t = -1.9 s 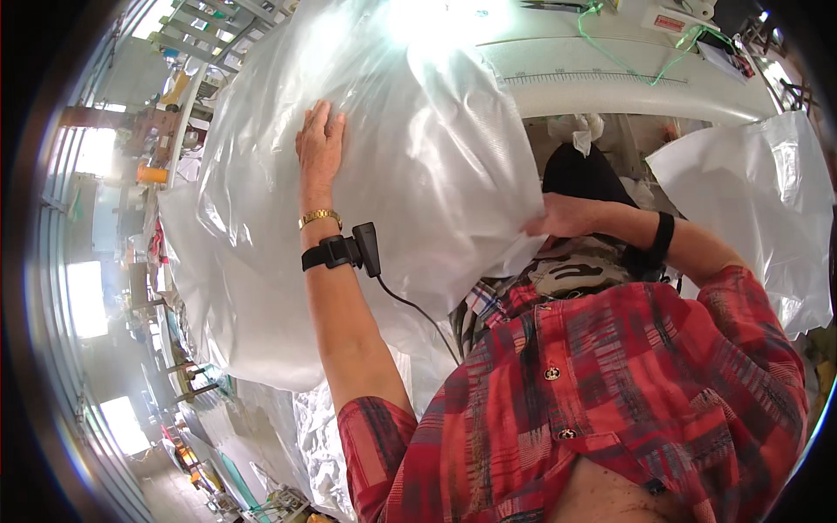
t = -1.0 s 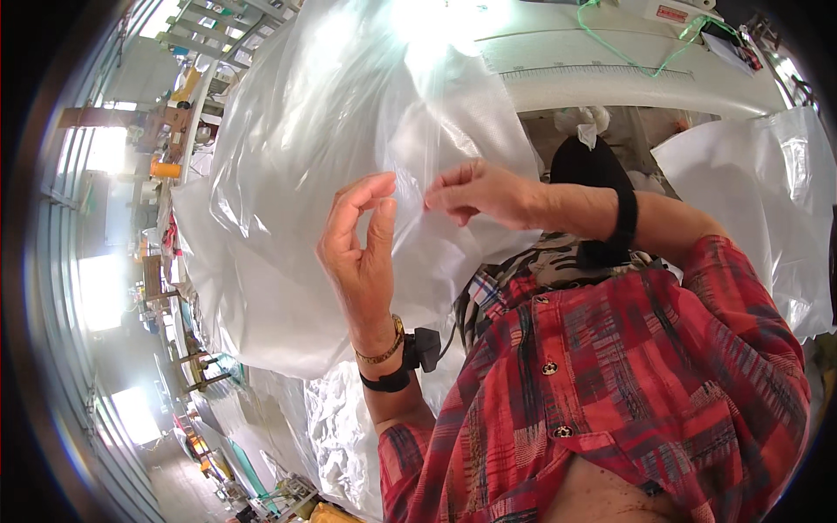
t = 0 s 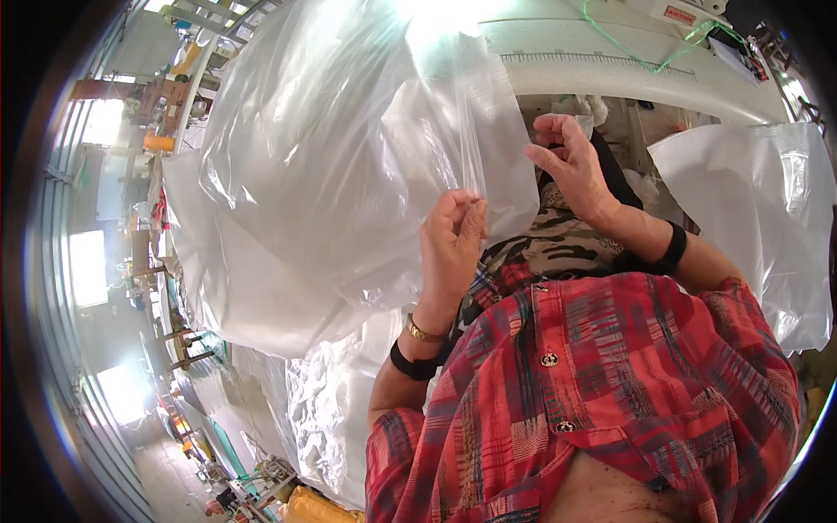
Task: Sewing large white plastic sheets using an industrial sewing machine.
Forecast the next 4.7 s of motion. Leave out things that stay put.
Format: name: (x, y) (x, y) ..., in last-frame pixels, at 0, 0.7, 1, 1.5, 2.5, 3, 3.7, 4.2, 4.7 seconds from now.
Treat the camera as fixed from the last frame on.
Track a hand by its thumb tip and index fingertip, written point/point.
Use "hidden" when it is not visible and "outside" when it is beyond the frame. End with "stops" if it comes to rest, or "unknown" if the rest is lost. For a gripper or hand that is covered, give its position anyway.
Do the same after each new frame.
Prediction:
translucent white plastic sheet: (360, 144) (357, 165) (353, 170) (331, 163) (346, 192) (350, 144) (321, 108) (318, 110) (326, 121)
left hand: (482, 201)/(486, 202) (492, 213)/(491, 209) (494, 214)/(488, 217) (437, 217)/(435, 211) (453, 237)/(445, 199) (475, 215)/(487, 198) (461, 57)/(459, 68) (454, 48)/(454, 23) (449, 207)/(437, 189)
right hand: (530, 148)/(534, 130) (503, 253)/(512, 249) (496, 264)/(499, 253) (396, 215)/(384, 201) (459, 39)/(453, 34) (464, 33)/(463, 22) (463, 34)/(470, 28) (466, 17)/(467, 11) (488, 112)/(486, 104)

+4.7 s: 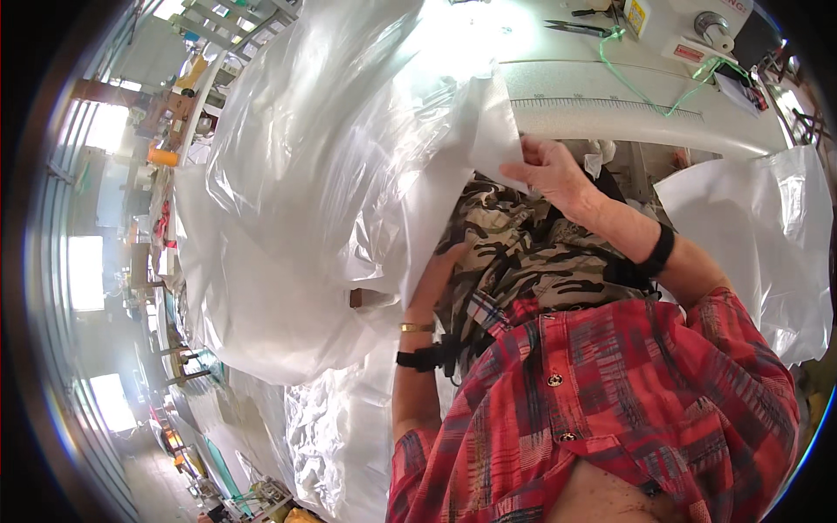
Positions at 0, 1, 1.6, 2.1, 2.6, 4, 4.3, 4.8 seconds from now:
translucent white plastic sheet: (340, 157) (342, 137) (347, 140) (377, 144) (378, 145) (360, 175) (360, 173) (358, 161)
left hand: (458, 245)/(447, 226) (408, 141)/(396, 130) (442, 167)/(438, 177) (471, 180)/(452, 165) (497, 192)/(491, 188) (500, 209)/(489, 181) (508, 207)/(491, 180) (497, 203)/(497, 192)
right hand: (502, 156)/(498, 146) (493, 193)/(497, 209) (472, 151)/(465, 159) (488, 240)/(494, 253) (522, 181)/(528, 179) (478, 149)/(479, 165) (476, 147)/(470, 165) (482, 145)/(495, 166)

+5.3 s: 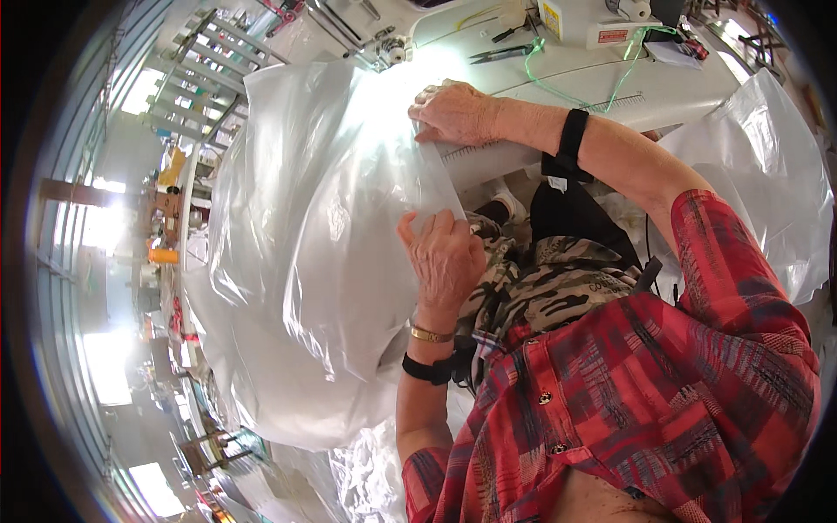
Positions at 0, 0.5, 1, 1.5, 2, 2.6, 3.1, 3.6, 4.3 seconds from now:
translucent white plastic sheet: (333, 216) (309, 220) (306, 217) (305, 202) (311, 180) (302, 179) (295, 186) (290, 182) (287, 190)
left hand: (465, 233)/(462, 240) (426, 156)/(424, 169) (401, 124)/(399, 124) (384, 266)/(361, 266) (422, 207)/(422, 195) (406, 126)/(401, 131) (411, 126)/(405, 124) (403, 130)/(400, 125) (406, 131)/(403, 131)
right hand: (420, 139)/(424, 117) (424, 136)/(426, 123) (425, 121)/(420, 114) (435, 115)/(428, 112) (429, 123)/(424, 122) (416, 109)/(409, 101) (423, 121)/(422, 119) (429, 133)/(429, 119) (431, 124)/(428, 115)

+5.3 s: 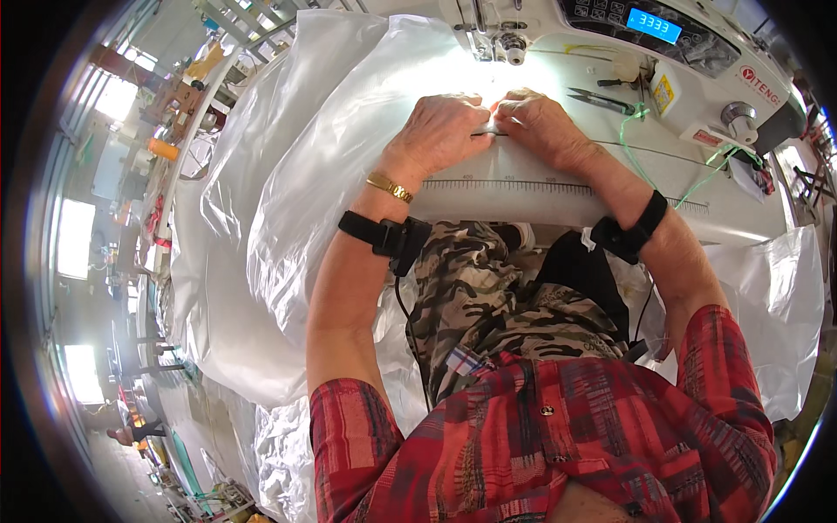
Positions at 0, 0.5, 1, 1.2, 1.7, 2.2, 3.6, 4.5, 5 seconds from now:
left hand: (483, 133)/(473, 125) (479, 127)/(471, 120) (480, 118)/(468, 113) (482, 106)/(475, 108) (482, 104)/(476, 107) (479, 116)/(472, 110) (471, 107)/(470, 109) (465, 105)/(460, 102) (466, 102)/(462, 105)

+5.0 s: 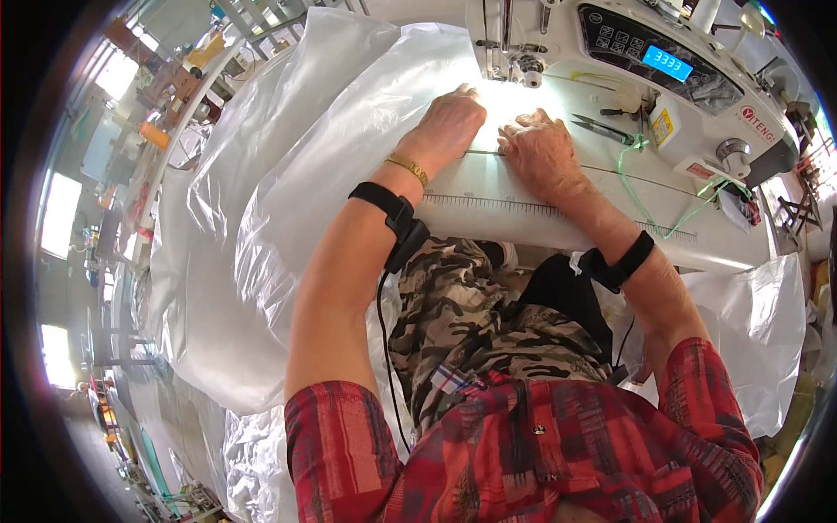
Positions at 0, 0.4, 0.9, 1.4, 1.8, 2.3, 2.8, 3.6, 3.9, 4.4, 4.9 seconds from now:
translucent white plastic sheet: (327, 144) (324, 149) (317, 159) (348, 156) (341, 162) (329, 213) (324, 222) (332, 242) (341, 247) (335, 248) (331, 247)
left hand: (469, 121)/(464, 123) (469, 115)/(466, 118) (466, 111)/(462, 116) (318, 137)/(301, 125) (318, 158)/(312, 162) (225, 296)/(211, 273) (219, 275)/(214, 275) (437, 256)/(429, 250) (463, 283)/(460, 276) (458, 297)/(453, 295) (456, 306)/(460, 298)
right hand: (505, 145)/(508, 138) (504, 143)/(506, 130) (504, 144)/(506, 132) (515, 140)/(516, 128) (510, 138)/(514, 129) (488, 270)/(478, 253) (424, 330)/(413, 341) (435, 302)/(435, 302) (452, 328)/(448, 332) (451, 343)/(453, 332) (504, 148)/(478, 141)

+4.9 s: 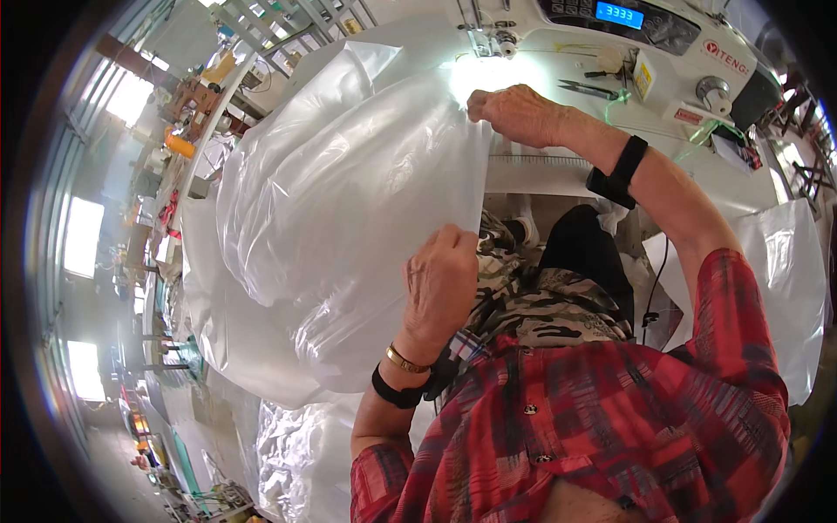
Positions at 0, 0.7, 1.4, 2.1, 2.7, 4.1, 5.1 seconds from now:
translucent white plastic sheet: (353, 209) (355, 217) (375, 184) (361, 143) (348, 150) (384, 171) (382, 186)
left hand: (466, 252)/(469, 245) (463, 270)/(467, 235) (482, 247)/(492, 228) (485, 121)/(482, 123) (350, 154)/(343, 145) (361, 157)/(358, 144) (484, 255)/(472, 252)
right hand: (501, 116)/(477, 113) (493, 104)/(490, 99) (491, 133)/(494, 117) (494, 131)/(492, 120) (479, 152)/(473, 138) (502, 330)/(486, 319) (483, 285)/(480, 292)

